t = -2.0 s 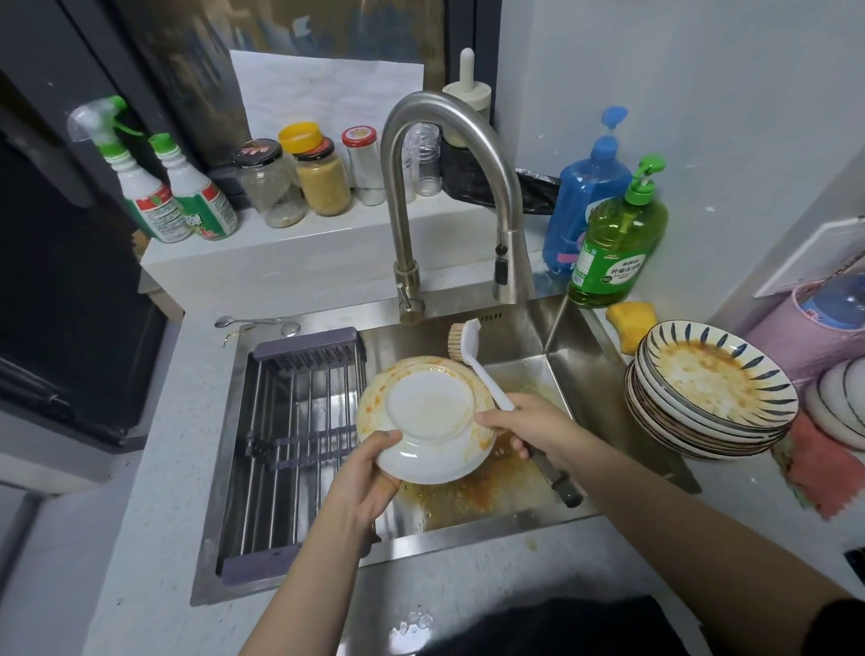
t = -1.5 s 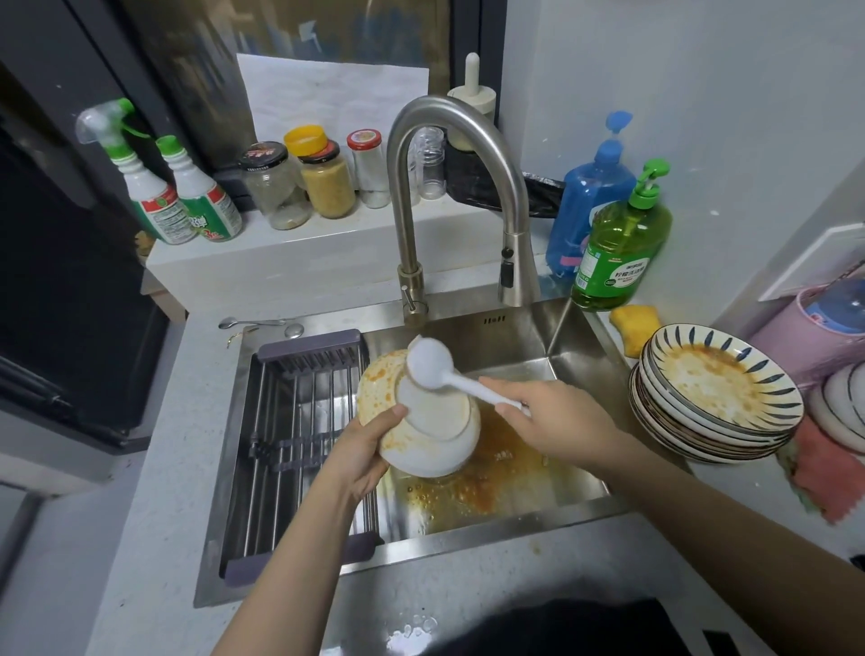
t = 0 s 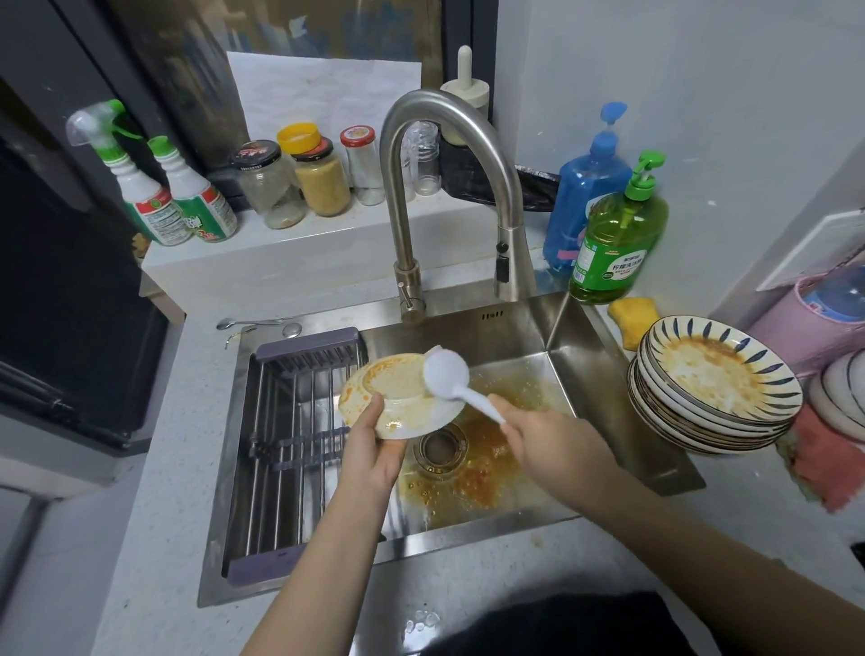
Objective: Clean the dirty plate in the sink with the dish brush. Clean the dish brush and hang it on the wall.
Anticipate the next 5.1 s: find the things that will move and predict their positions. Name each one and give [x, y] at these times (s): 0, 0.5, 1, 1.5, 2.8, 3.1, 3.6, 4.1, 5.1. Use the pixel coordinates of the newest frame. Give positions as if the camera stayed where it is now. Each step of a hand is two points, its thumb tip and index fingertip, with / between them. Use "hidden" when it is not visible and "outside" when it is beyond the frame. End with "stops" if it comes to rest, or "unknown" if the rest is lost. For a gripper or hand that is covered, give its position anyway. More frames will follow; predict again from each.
white plate with blue striped rim: [400, 396] [400, 385] [406, 399] [439, 415] [730, 359] [730, 362] stops
white dish brush with gray handle: [511, 422] [519, 434] [548, 432] [573, 434] outside outside [829, 397] [602, 394] [520, 403]
left hand: [387, 395]/[396, 387] [386, 385]/[393, 376] [396, 396]/[394, 387] [438, 415]/[432, 401] [741, 403]/[776, 378] [778, 416]/[770, 385] [755, 393]/[715, 347] [483, 343]/[478, 331] [416, 319]/[408, 293]
right hand: [503, 415]/[486, 384] [507, 425]/[492, 389] [534, 418]/[515, 404] [564, 425]/[539, 415] outside outside [807, 373]/[781, 355] [581, 378]/[566, 373] [510, 384]/[502, 383]

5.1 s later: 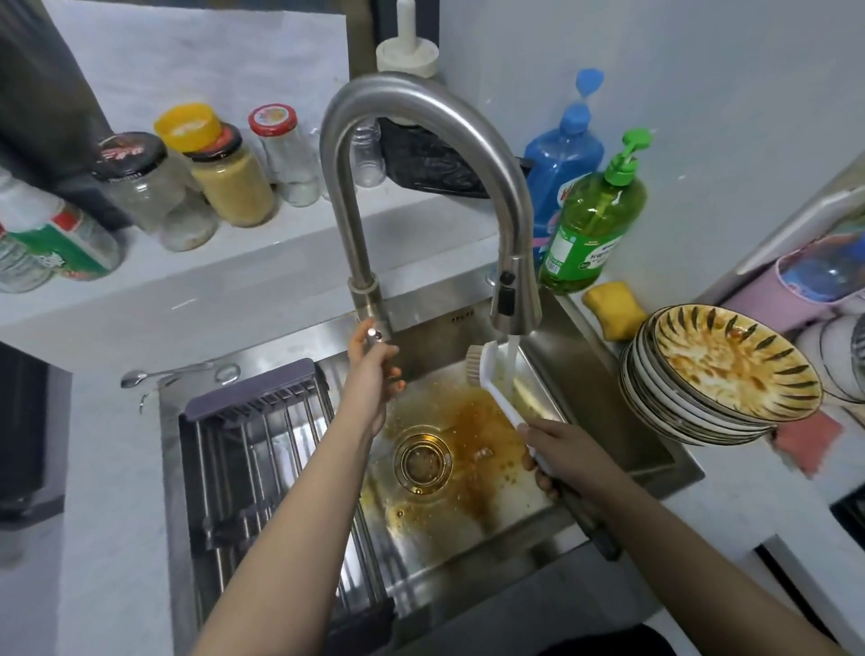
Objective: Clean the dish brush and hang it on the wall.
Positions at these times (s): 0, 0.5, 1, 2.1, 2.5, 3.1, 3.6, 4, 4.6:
white dish brush with gray handle: [534, 444] [581, 446] [613, 459] [605, 457] [584, 450] [566, 454] [520, 385] [507, 405] [541, 430]
left hand: [393, 354]/[376, 322] [519, 360]/[527, 357] [506, 339]/[510, 344] [503, 362]/[510, 350] [487, 365]/[491, 374] [475, 369]/[489, 364] [463, 378]/[469, 369] [475, 384]/[487, 385] [490, 387]/[499, 382]
right hand: [519, 423]/[509, 422] [567, 429]/[557, 429] [605, 445]/[589, 442] [595, 443]/[580, 439] [574, 438]/[559, 435] [551, 423]/[525, 438] [497, 372]/[493, 376] [487, 380]/[482, 393] [528, 410]/[505, 399]

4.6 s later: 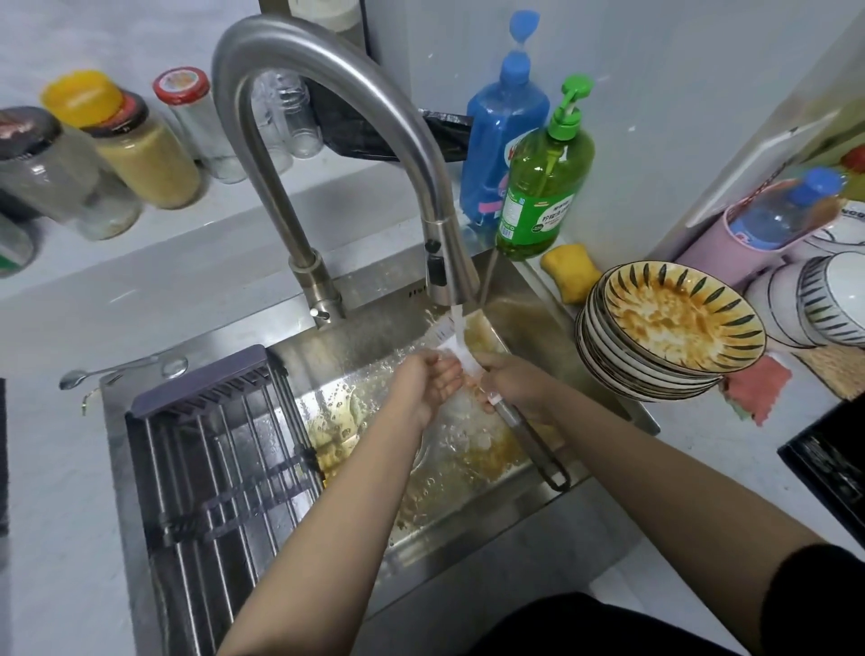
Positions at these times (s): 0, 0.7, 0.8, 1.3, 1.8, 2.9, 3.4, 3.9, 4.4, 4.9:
white dish brush with gray handle: [493, 398] [539, 383] [538, 383] [539, 369] [554, 378] [536, 361] [560, 362] [576, 280] [677, 5] hidden
left hand: [442, 359]/[450, 353] [459, 360]/[462, 350] [456, 360]/[458, 350] [447, 362]/[449, 345] [451, 377]/[452, 364] [428, 362]/[425, 340] [439, 366]/[435, 342] [519, 382]/[495, 325] [650, 191]/[632, 152] outside
right hand: [479, 379]/[457, 369] [510, 369]/[506, 361] [507, 369]/[503, 358] [494, 365]/[489, 350] [520, 377]/[510, 360] [502, 351]/[502, 349] [524, 352]/[523, 349] [529, 316]/[522, 309] outside unknown

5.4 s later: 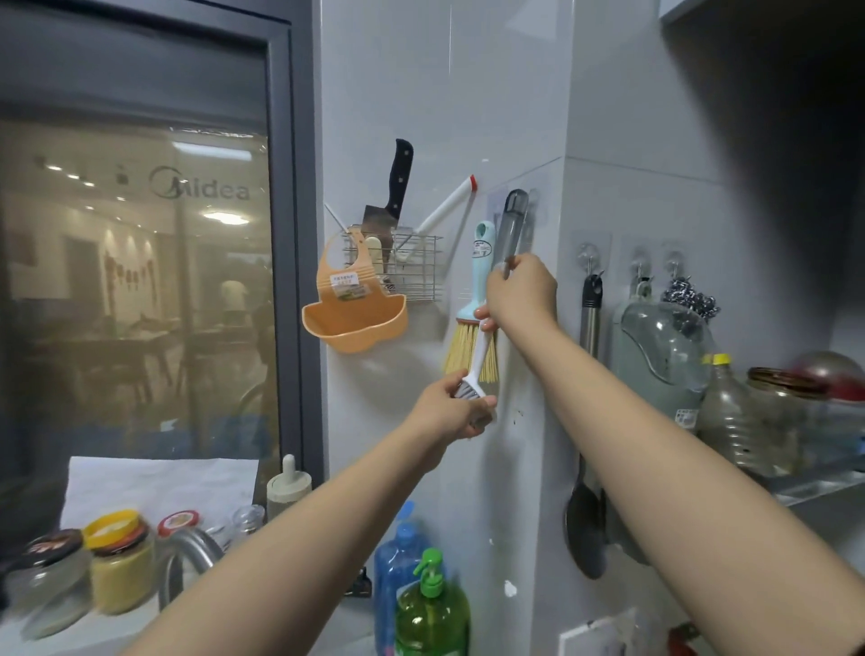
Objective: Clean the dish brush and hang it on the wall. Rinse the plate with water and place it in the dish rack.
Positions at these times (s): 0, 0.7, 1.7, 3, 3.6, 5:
white dish brush with gray handle: [493, 298] [495, 315] hidden hidden hidden hidden
left hand: [492, 407]/[466, 378] [499, 423]/[476, 394] outside outside outside outside
right hand: [507, 270]/[500, 263] [498, 333]/[498, 308] outside outside outside outside

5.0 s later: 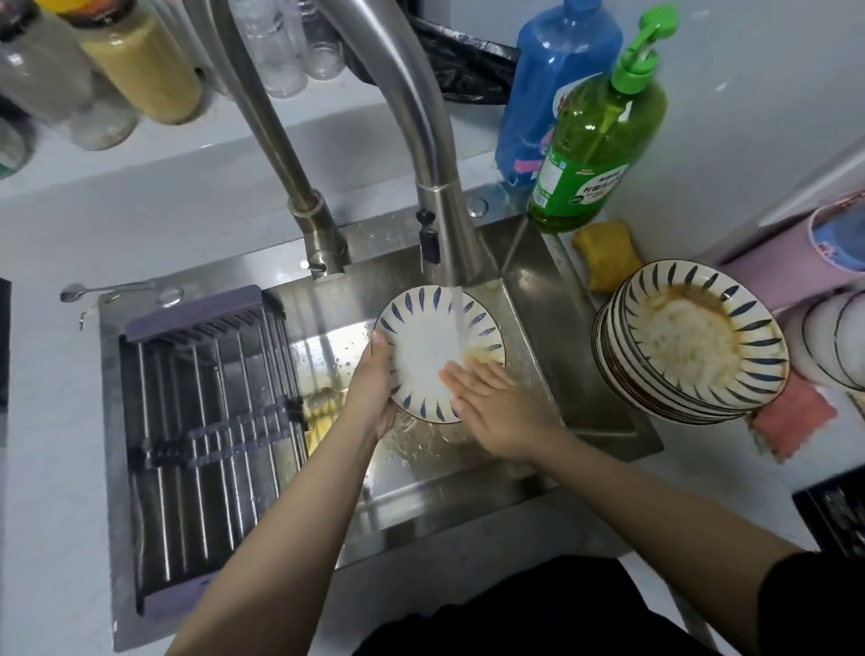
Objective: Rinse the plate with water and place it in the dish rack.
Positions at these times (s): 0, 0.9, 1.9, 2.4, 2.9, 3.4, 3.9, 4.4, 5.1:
white plate with blue striped rim: [437, 353] [427, 363] [440, 397] [445, 387] [454, 369] [450, 382] [455, 383] [458, 372] [452, 371]
left hand: [382, 329]/[406, 332] [370, 339]/[391, 342] [390, 361]/[424, 373] [399, 346]/[429, 366] [398, 334]/[432, 352] [429, 317]/[442, 305] [453, 326]/[467, 306] [434, 324]/[433, 305] [423, 331]/[404, 325]
right hand: [450, 393]/[436, 363] [455, 414]/[439, 398] [464, 391]/[458, 366] [475, 378]/[467, 358] [456, 418]/[442, 391] [466, 364]/[455, 357] [481, 358]/[462, 353] [492, 349]/[472, 340] [486, 361]/[469, 356]

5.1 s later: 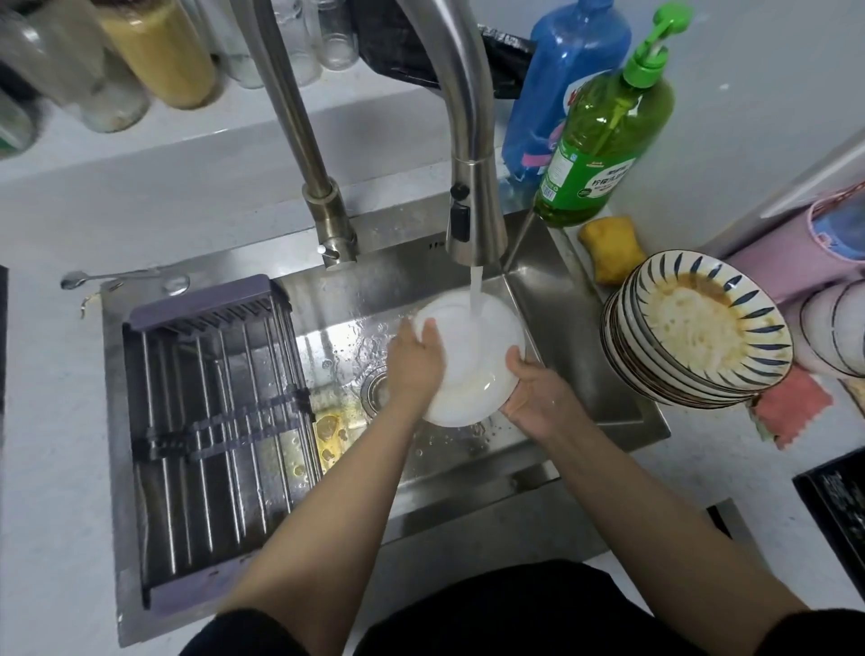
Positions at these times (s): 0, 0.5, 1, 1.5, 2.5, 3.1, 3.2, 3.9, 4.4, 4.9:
white plate with blue striped rim: [466, 357] [457, 348] [421, 348] [430, 346] [347, 368] [246, 387] [245, 387] [239, 392] stops
left hand: [434, 319]/[413, 315] [413, 316]/[413, 354] [423, 351]/[417, 350] [430, 352]/[418, 351] [314, 377]/[305, 367] [235, 404]/[210, 413] [237, 403]/[213, 414] [310, 369]/[288, 360] [569, 347]/[570, 343] [660, 315]/[638, 326]
right hand: [499, 347]/[480, 344] [497, 341]/[477, 335] [455, 342]/[486, 321] [463, 326]/[491, 307] [380, 345]/[386, 313] [260, 368]/[276, 341] [258, 370]/[276, 337] [328, 373]/[331, 337] [608, 349]/[609, 319] [744, 347]/[749, 324]

